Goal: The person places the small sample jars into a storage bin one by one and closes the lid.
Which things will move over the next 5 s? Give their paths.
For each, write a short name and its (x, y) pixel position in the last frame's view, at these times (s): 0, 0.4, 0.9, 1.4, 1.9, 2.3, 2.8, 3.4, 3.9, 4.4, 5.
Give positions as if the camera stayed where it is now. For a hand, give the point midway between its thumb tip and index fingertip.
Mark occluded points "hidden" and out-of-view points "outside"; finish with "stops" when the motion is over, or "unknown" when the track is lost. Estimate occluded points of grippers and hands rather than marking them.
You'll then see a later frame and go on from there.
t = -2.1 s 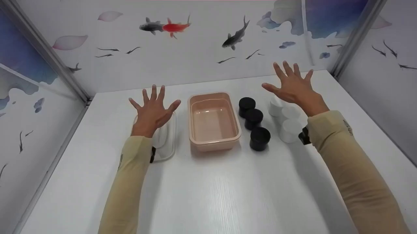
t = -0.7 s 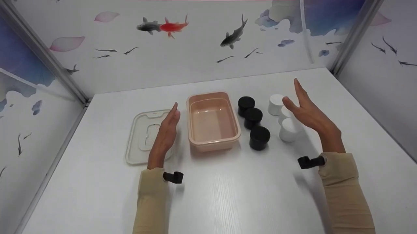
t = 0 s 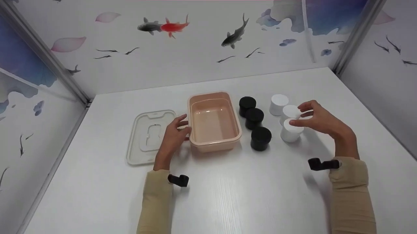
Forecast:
white sample jar: (291, 131) (291, 130) (291, 131) (287, 125) (278, 118) (273, 111) (259, 111) (243, 105) (229, 100) (211, 96) (203, 97)
right hand: (297, 116) (293, 127) (293, 127) (288, 121) (279, 115) (273, 108) (260, 106) (245, 102) (231, 98) (213, 95) (205, 94)

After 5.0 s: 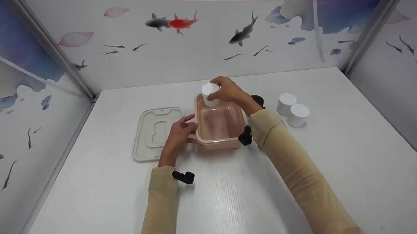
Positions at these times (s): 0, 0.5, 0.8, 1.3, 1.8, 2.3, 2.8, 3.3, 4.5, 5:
white sample jar: (210, 94) (208, 100) (207, 105) (206, 108) (207, 111) stops
right hand: (213, 92) (212, 99) (211, 104) (210, 109) (209, 110) (212, 108) (221, 102) (240, 98) (291, 95) (298, 102)

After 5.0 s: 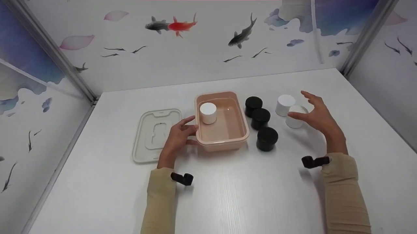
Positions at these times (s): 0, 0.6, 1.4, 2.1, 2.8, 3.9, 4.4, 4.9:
white sample jar: (296, 117) (297, 117) (290, 106) (282, 98) (257, 103) (220, 109) (211, 117) (210, 122)
right hand: (297, 104) (299, 113) (294, 103) (284, 95) (259, 99) (223, 109) (215, 116) (213, 122)

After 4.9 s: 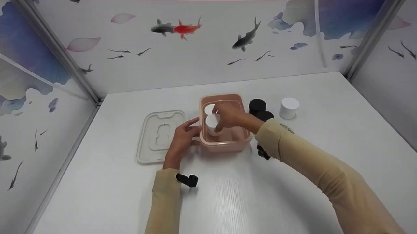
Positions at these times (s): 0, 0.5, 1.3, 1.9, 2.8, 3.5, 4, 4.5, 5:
white sample jar: (289, 108) (289, 108) (289, 108) (289, 108) (289, 108) (289, 108) (289, 108) (287, 103) (285, 98)
right hand: (217, 124) (217, 127) (222, 117) (243, 107) (283, 90) (294, 98) (293, 104) unknown

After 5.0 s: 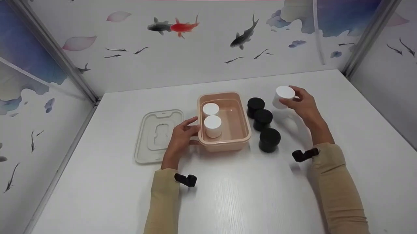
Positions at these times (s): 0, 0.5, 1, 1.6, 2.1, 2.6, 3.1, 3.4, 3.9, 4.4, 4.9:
white sample jar: (283, 97) (275, 93) (260, 96) (238, 111) (223, 126) (216, 131) (213, 133) stops
right hand: (286, 94) (277, 90) (262, 94) (241, 109) (224, 125) (219, 132) (216, 133) (215, 135) (216, 136) (221, 128) (240, 121)

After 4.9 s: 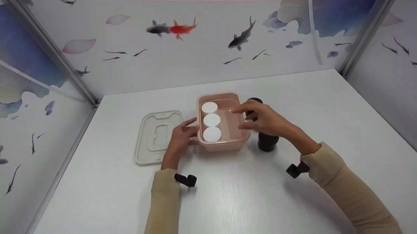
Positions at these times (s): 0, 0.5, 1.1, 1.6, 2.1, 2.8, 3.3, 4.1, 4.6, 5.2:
black sample jar: (267, 142) (267, 142) (267, 142) (267, 140) (267, 139) (263, 129) (259, 122) (244, 103) (232, 99) (227, 98)
right hand: (239, 121) (261, 124) (267, 132) (267, 138) (269, 136) (264, 127) (261, 120) (246, 98) (234, 95) (230, 95)

